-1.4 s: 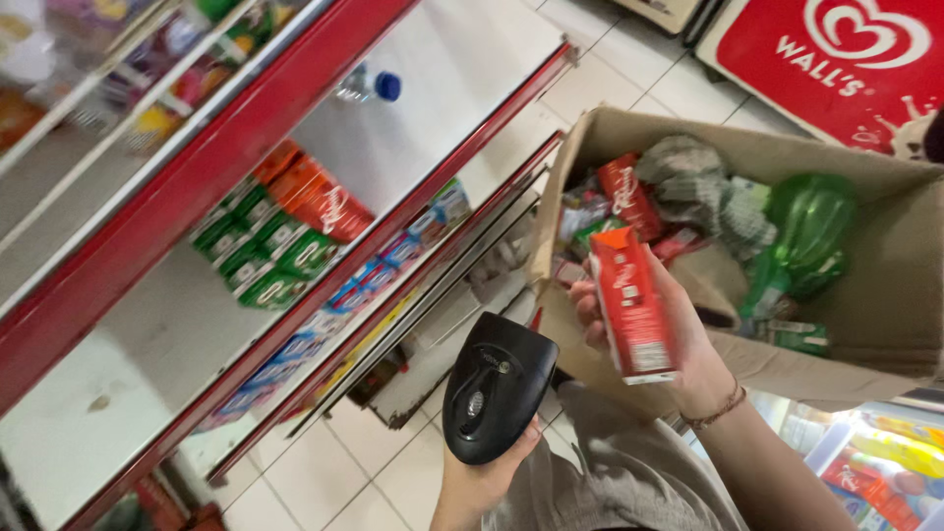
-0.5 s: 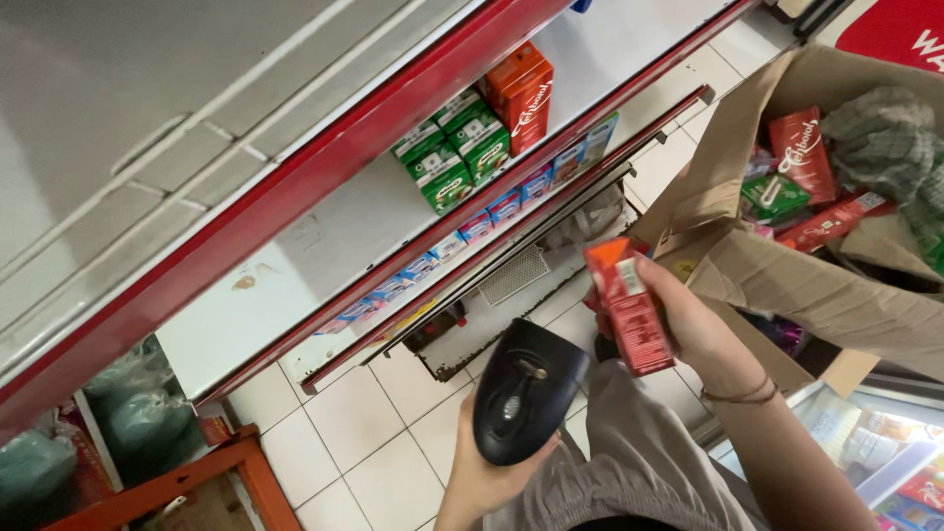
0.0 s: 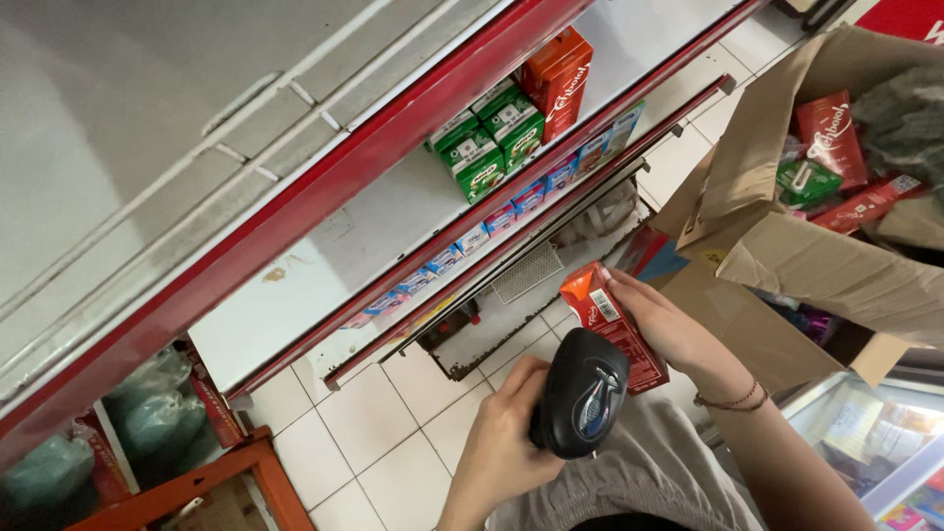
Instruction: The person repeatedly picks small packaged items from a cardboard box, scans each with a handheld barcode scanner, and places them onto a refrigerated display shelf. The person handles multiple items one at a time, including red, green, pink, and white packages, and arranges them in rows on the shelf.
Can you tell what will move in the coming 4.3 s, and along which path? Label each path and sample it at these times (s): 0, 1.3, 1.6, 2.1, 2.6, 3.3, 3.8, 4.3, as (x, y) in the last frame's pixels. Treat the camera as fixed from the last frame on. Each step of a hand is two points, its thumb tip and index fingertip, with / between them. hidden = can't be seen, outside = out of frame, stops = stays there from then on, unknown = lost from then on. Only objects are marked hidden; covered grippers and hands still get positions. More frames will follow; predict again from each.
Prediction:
black handheld barcode scanner: (581, 392) (570, 343) (602, 281) (607, 200) (597, 190) (568, 207) (555, 211) (542, 212)
red Tehbotol tea carton: (614, 326) (567, 247) (611, 186) (603, 115) (597, 93) (585, 92) (576, 91) (572, 99)
left hand: (573, 435)/(569, 384) (607, 384)/(531, 295) (635, 321)/(580, 232) (649, 234)/(585, 165) (640, 222)/(622, 201) (608, 230)/(581, 208) (596, 231)/(556, 200) (581, 231)/(543, 200)
right hand: (617, 281)/(598, 272) (586, 287)/(583, 230) (618, 245)/(624, 167) (633, 108)/(607, 90) (593, 144)/(594, 87) (585, 151)/(599, 86) (569, 134)/(583, 76) (568, 135)/(572, 87)

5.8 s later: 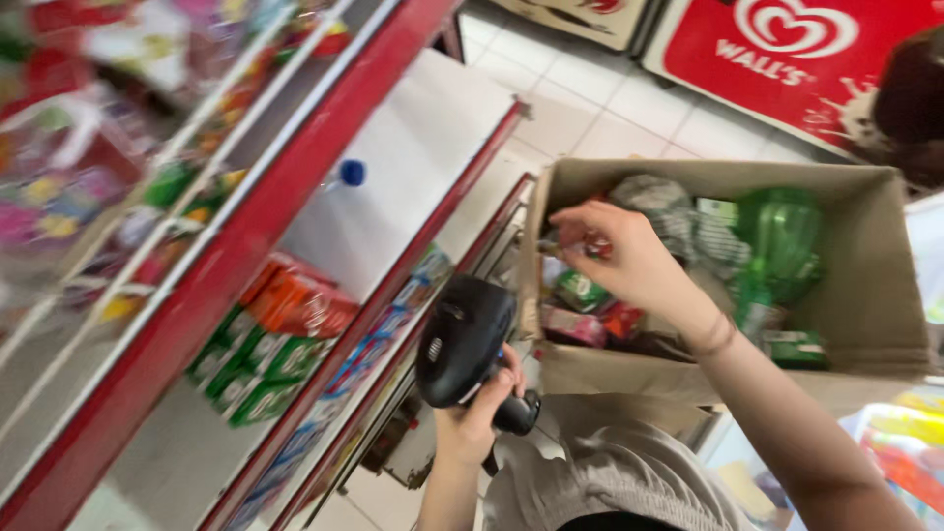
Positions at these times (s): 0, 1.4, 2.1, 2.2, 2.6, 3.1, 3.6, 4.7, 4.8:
black handheld barcode scanner: (465, 342) (519, 349) (488, 483) (468, 500) outside outside outside outside outside
red Tehbotol tea carton: hidden (665, 249) (550, 392) (533, 405) (482, 472) (481, 490) (444, 525) (395, 505) (399, 494)
left hand: (511, 373)/(512, 355) (554, 395)/(558, 354) (521, 525)/(472, 458) outside/(462, 484) outside outside outside outside outside
right hand: (571, 258)/(558, 225) (711, 219)/(648, 210) (551, 369)/(510, 371) (542, 371)/(504, 383) (491, 417)/(453, 452) (477, 467)/(462, 455) (463, 487)/(413, 491) outside/(396, 479) outside/(393, 471)

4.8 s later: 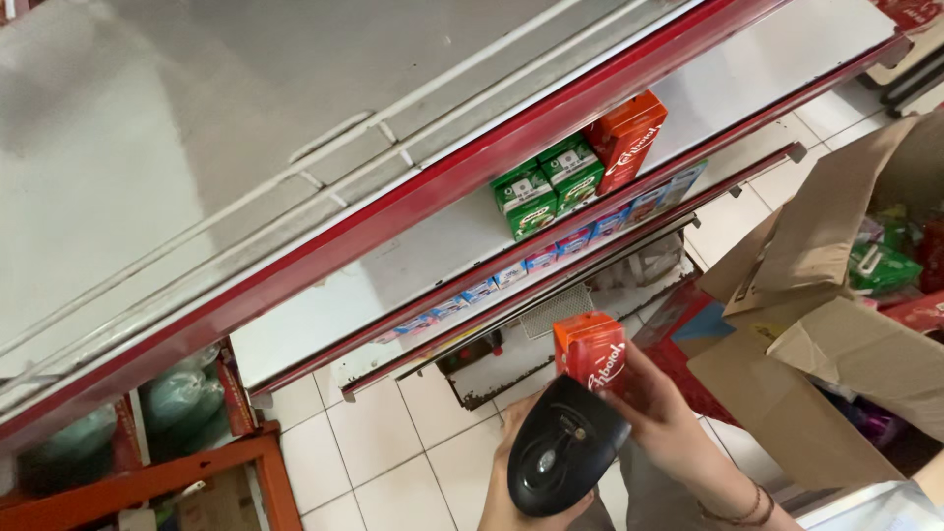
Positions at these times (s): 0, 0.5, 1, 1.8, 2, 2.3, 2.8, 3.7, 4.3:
black handheld barcode scanner: (563, 445) (665, 319) (679, 275) (633, 277) (617, 288) (606, 299) (595, 312) (575, 326) (621, 297)
red Tehbotol tea carton: (592, 354) (682, 224) (687, 173) (670, 160) (671, 159) (659, 164) (637, 164) (628, 151) (633, 112)
left hand: (592, 483)/(560, 388) (699, 365)/(636, 259) (718, 308)/(644, 226) (670, 303)/(616, 268) (655, 316)/(642, 305) (644, 324)/(632, 316) (629, 343)/(609, 325) (609, 355)/(598, 341) (656, 333)/(646, 317)
right hand: (600, 394)/(605, 330) (671, 256)/(687, 199) (662, 219)/(664, 175) (652, 214)/(658, 179) (652, 203)/(665, 172) (645, 207)/(661, 177) (623, 191)/(637, 165) (627, 187)/(639, 159) (700, 238)/(711, 206)

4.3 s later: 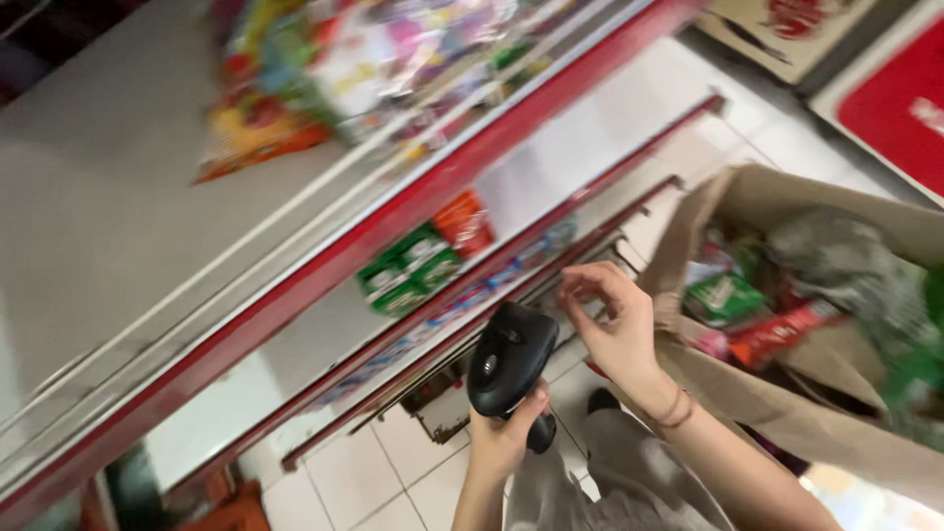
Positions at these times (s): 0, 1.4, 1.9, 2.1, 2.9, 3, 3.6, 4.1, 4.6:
black handheld barcode scanner: (510, 360) (660, 300) (621, 335) (609, 364) (600, 474) (572, 453) (534, 401) (488, 313) (472, 305)
red Tehbotol tea carton: (779, 333) (724, 328) (820, 296) (757, 345) (645, 401) (625, 382) (571, 332) (512, 245) (463, 216)
left hand: (545, 391)/(536, 374) (690, 344)/(693, 327) (651, 380)/(651, 355) (645, 404)/(633, 373) (605, 527)/(590, 455) (600, 497)/(561, 419) (571, 440)/(551, 413) (527, 338)/(513, 323) (508, 324)/(496, 308)
right hand: (563, 299)/(564, 269) (726, 343)/(708, 307) (834, 278)/(764, 278) (768, 313)/(708, 314) (657, 401)/(618, 377) (643, 364)/(614, 377) (572, 372)/(563, 343) (515, 257)/(511, 235) (497, 254)/(488, 226)

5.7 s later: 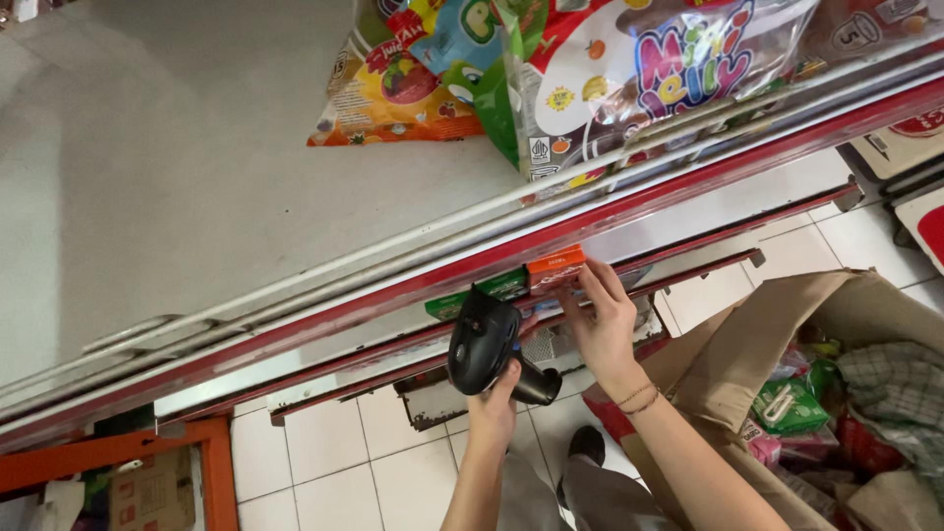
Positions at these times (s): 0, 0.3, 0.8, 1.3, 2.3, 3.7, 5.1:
black handheld barcode scanner: (484, 342) (482, 344) (483, 350) (507, 357) (764, 346) (693, 378) (707, 508)
red Tehbotol tea carton: (556, 271) (554, 266) (558, 246) (551, 234) stops
small green Milo carton: (788, 406) (788, 406) (788, 406) (788, 406) (788, 406) (836, 451) (758, 440)
left hand: (519, 361)/(502, 324) (517, 369)/(508, 327) (515, 374)/(507, 335) (539, 381)/(538, 350) (783, 399)/(784, 375) (720, 443)/(714, 414) (727, 529)/(729, 488)
right hand: (564, 288)/(572, 261) (560, 281)/(571, 252) (560, 268)/(576, 234) (564, 266)/(599, 224) (793, 396)/(784, 363) (883, 452)/(805, 411) (766, 448)/(742, 392)

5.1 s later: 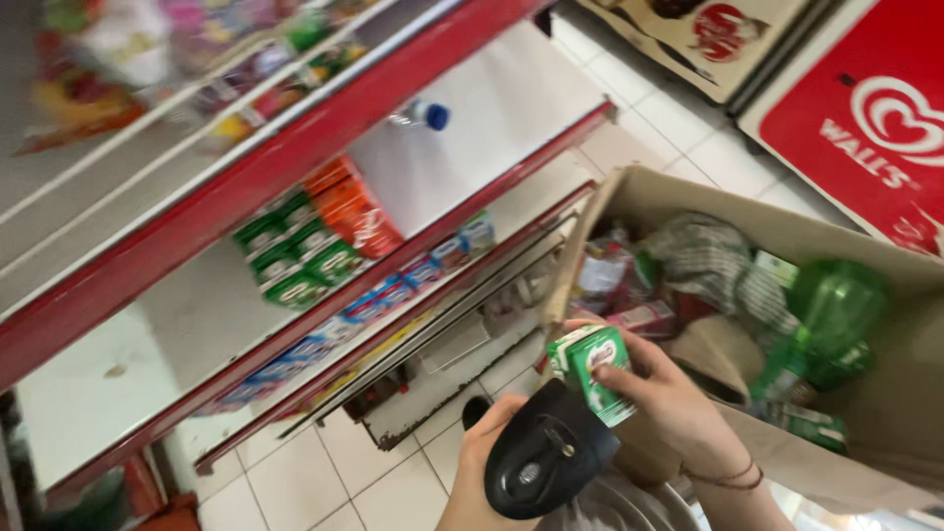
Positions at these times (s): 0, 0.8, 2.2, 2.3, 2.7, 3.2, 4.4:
black handheld barcode scanner: (547, 451) (301, 427) (255, 433) (262, 429) (271, 418) (253, 427) (654, 313)
small green Milo carton: (593, 373) (317, 349) (259, 362) (260, 360) (265, 356) (259, 354) hidden
left hand: (567, 464)/(562, 426) (336, 451)/(296, 391) (292, 444)/(234, 391) (299, 437)/(241, 390) (306, 429)/(281, 408) (290, 439)/(226, 391) (665, 359)/(668, 344)
right hand: (600, 378)/(579, 334) (334, 372)/(319, 322) (291, 365)/(285, 349) (288, 364)/(284, 349) (285, 364)/(280, 349) (315, 365)/(311, 346) (732, 314)/(772, 250)

